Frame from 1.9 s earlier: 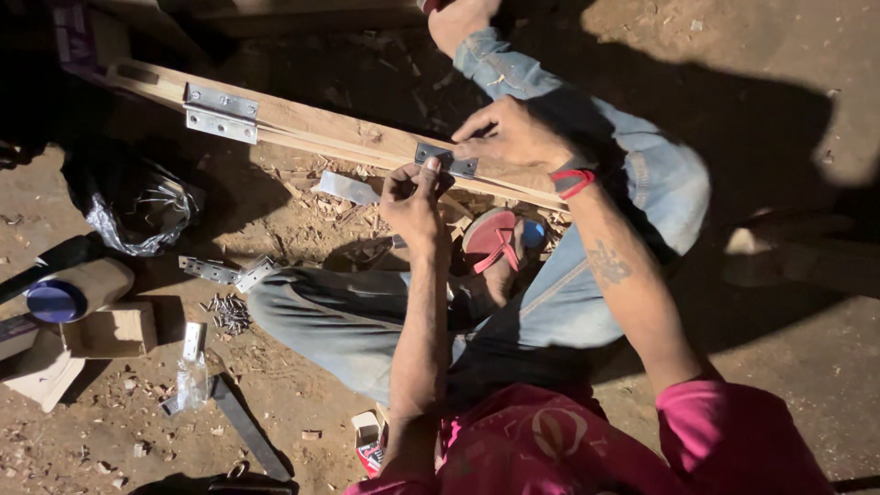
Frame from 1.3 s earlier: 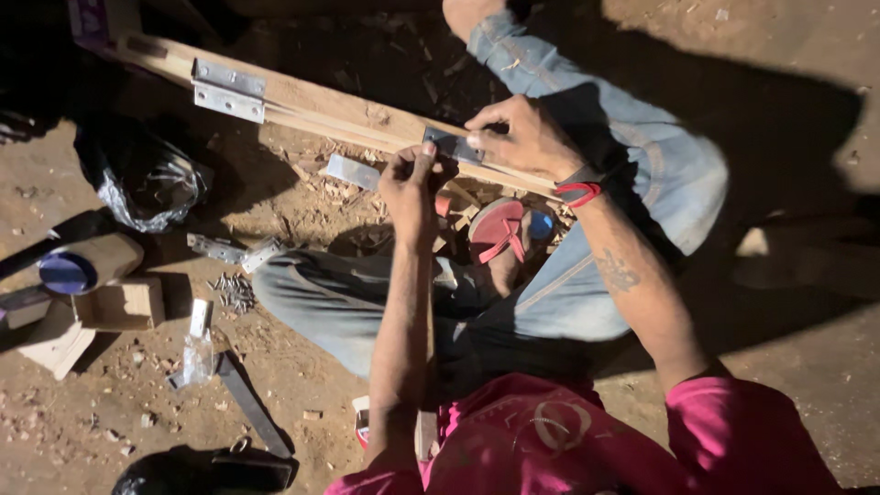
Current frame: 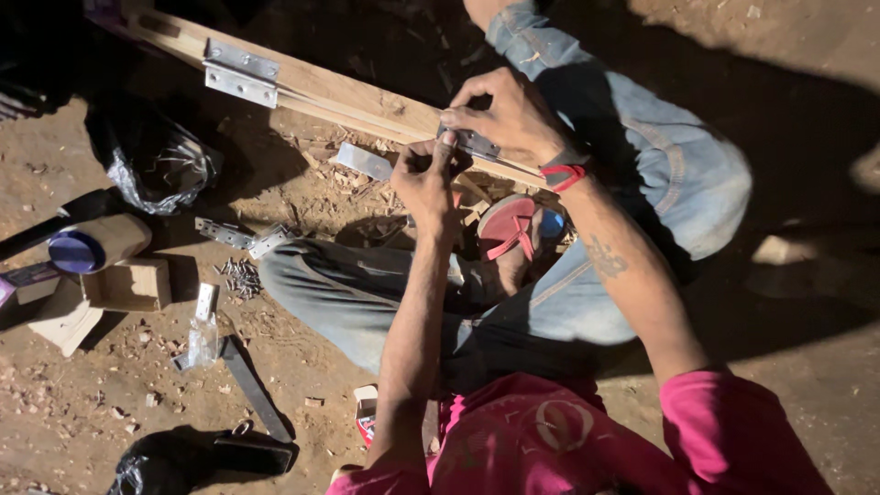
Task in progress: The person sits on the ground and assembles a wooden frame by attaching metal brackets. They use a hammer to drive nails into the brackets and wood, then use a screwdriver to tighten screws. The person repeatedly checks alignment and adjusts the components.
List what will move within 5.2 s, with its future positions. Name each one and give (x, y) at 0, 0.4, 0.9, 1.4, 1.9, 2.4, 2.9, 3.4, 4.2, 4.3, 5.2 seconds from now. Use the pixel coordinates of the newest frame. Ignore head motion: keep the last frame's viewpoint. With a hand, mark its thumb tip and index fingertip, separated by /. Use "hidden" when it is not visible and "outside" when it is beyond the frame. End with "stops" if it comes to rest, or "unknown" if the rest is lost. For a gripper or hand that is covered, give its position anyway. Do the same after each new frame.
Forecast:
small metal hinge: (469, 140) (467, 141) (463, 140) (469, 140) (464, 135) (461, 136) (460, 138) (406, 220) (369, 209) stops
chisel with orange handle: (382, 169) (382, 169) (382, 169) (382, 169) (382, 169) (382, 169) (382, 169) (382, 169) (367, 199) (373, 198) (424, 235)
left hand: (445, 136)/(442, 147) (437, 139)/(436, 149) (435, 138)/(434, 146) (440, 134)/(437, 142) (446, 129)/(441, 140) (428, 215)/(424, 214) (433, 219)/(427, 214) (398, 207)/(393, 192) (410, 208)/(392, 187) (417, 226)/(388, 198) (432, 289)/(424, 254)
right hand: (447, 120)/(458, 115) (454, 128)/(455, 112) (483, 141)/(480, 120) (483, 143)/(479, 120) (481, 155)/(474, 131) (477, 153)/(477, 134) (473, 155)/(472, 128) (422, 222)/(416, 211) (433, 219)/(442, 221) (436, 239)/(446, 240) (449, 177)/(510, 113)

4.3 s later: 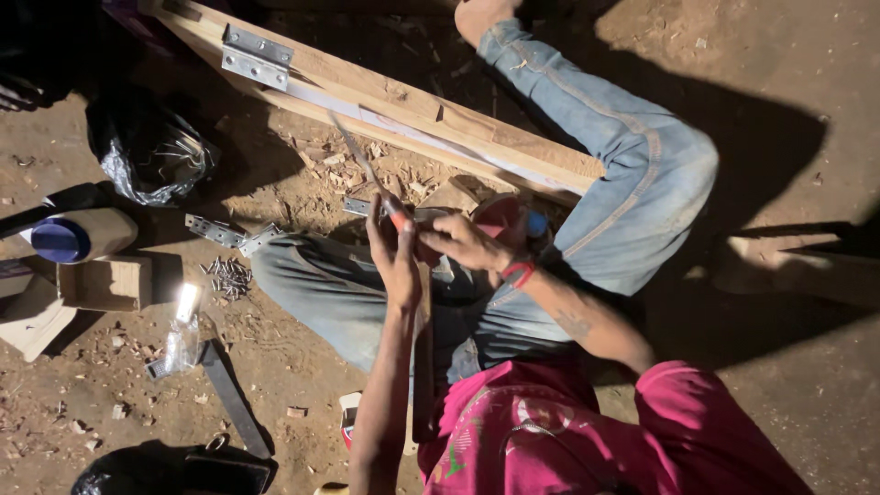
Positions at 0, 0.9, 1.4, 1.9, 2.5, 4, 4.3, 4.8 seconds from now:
chisel with orange handle: (374, 179) (427, 197) (424, 185) (427, 184) (431, 174) (453, 181) (459, 179) (456, 198)
left hand: (408, 225)/(380, 200) (424, 283)/(417, 247) (424, 290)/(419, 250) (425, 285)/(419, 248) (418, 274)/(413, 237) (435, 275)/(428, 254) (439, 277)/(432, 240) (438, 284)/(432, 253)
right hand: (425, 242)/(434, 244) (441, 174)/(496, 118) (443, 179)/(496, 130) (445, 174)/(498, 130) (441, 166)/(493, 128) (459, 175)/(512, 133) (461, 170)/(512, 130) (461, 186)/(519, 130)

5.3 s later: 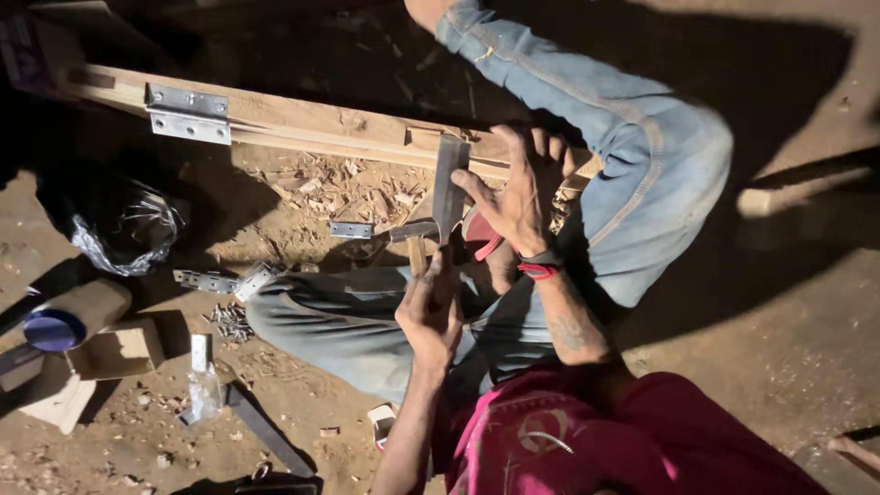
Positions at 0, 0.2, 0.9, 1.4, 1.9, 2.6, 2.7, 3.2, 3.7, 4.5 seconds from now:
chisel with orange handle: (444, 235) (444, 233) (421, 243) (417, 228) (366, 247) (384, 254) (386, 254) (376, 252) (381, 236) (462, 23)
wooden frame with white panel: (327, 128) (329, 129) (332, 129) (333, 123) (324, 125) (329, 131) (331, 130) (325, 153) stops
left hand: (450, 286)/(437, 256) (448, 283)/(435, 255) (426, 300)/(411, 264) (418, 278)/(406, 250) (374, 293)/(357, 268) (393, 290)/(380, 271) (396, 291)/(382, 271) (388, 288)/(374, 270) (412, 290)/(374, 236) (406, 210)/(378, 183)
right hand: (451, 178)/(499, 128) (453, 182)/(500, 130) (408, 189)/(460, 112) (413, 170)/(459, 115) (455, 138)/(449, 104) (451, 104)/(446, 76) (441, 119)/(435, 107) (418, 71)/(412, 49) (447, 169)/(422, 127) (428, 77)/(427, 53)

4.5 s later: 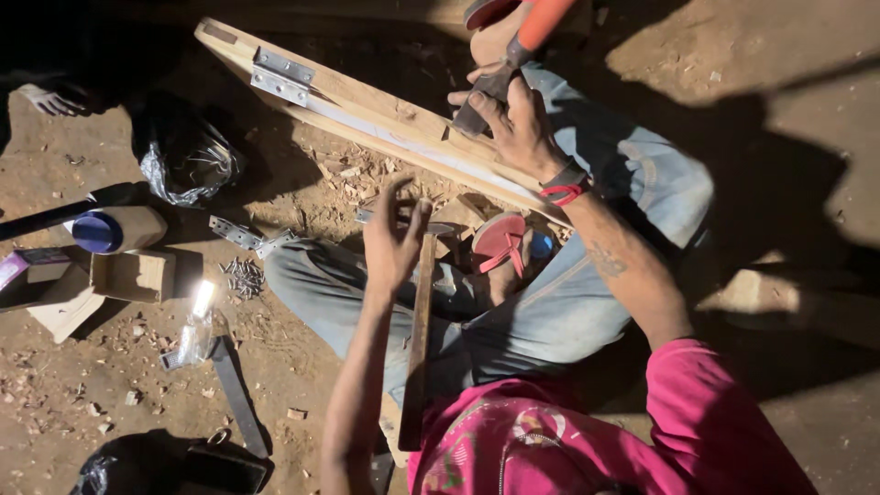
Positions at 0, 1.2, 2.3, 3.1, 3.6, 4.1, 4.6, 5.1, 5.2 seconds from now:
chisel with orange handle: (512, 62) (479, 85) (627, 26) outside outside outside (476, 76) (458, 67) (451, 40)
hammer with wooden handle: (421, 323) (401, 313) (395, 296) (430, 283) (430, 283) (430, 283) (432, 277) stops
left hand: (428, 205)/(411, 178) (419, 290)/(395, 238) (405, 255)/(399, 219) outside outside (336, 118)/(329, 99) (447, 257)/(431, 232) (447, 249)/(432, 224) (447, 246)/(433, 222)
right hand: (475, 96)/(478, 81) (456, 114)/(460, 105) (583, 46)/(588, 21) (670, 19)/outside (673, 8)/outside (592, 37)/(597, 4) (471, 95)/(448, 71) (443, 60)/(425, 53) (432, 39)/(416, 31)

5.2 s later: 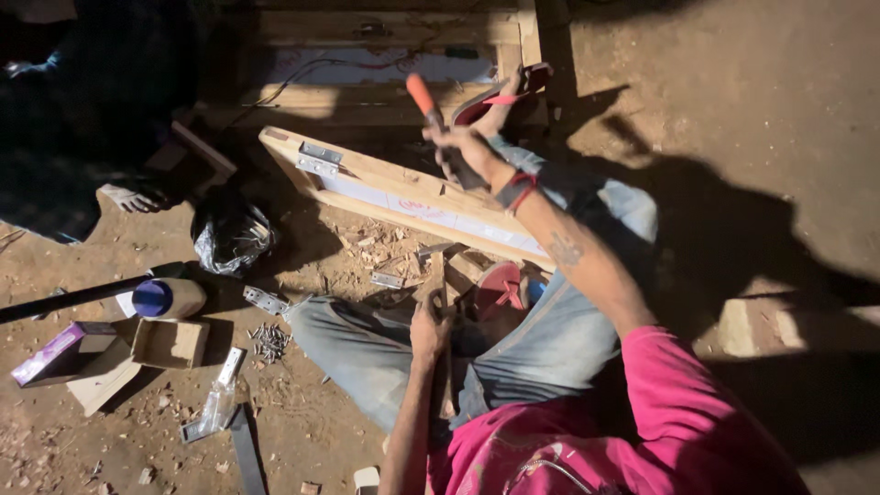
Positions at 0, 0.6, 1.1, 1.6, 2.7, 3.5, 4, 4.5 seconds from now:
chisel with orange handle: (443, 132) (450, 79) (478, 165) (473, 192) hidden (485, 197) (401, 248) (364, 256)
left hand: (454, 308)/(439, 287) (457, 302)/(440, 284) (452, 306)/(437, 287) (448, 306)/(434, 288) (440, 306)/(429, 287) (444, 300)/(428, 284) (441, 289)/(433, 272) (404, 254)/(395, 252)
right hand: (429, 131)/(416, 129) (434, 78)/(418, 68) (459, 174)/(457, 148) (454, 194)/(458, 174) unknown

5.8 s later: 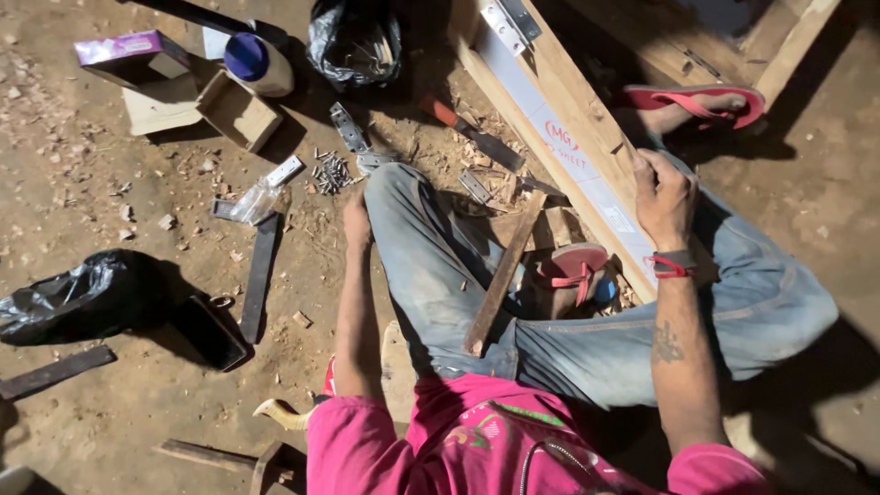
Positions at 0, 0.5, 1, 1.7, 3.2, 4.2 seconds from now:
wooden frame with white panel: (567, 131) (574, 130) (573, 128) (538, 126) (519, 110) (520, 102)
left hand: (378, 192)/(371, 172) (374, 234)/(375, 216) (352, 230)/(346, 227) (373, 133)/(352, 106) (414, 132)/(401, 130) (418, 119)/(409, 110)
right hand: (638, 159)/(641, 153) (644, 157)/(648, 151) (646, 154)/(648, 147) (607, 180)/(605, 164) outside (601, 163)/(604, 178)

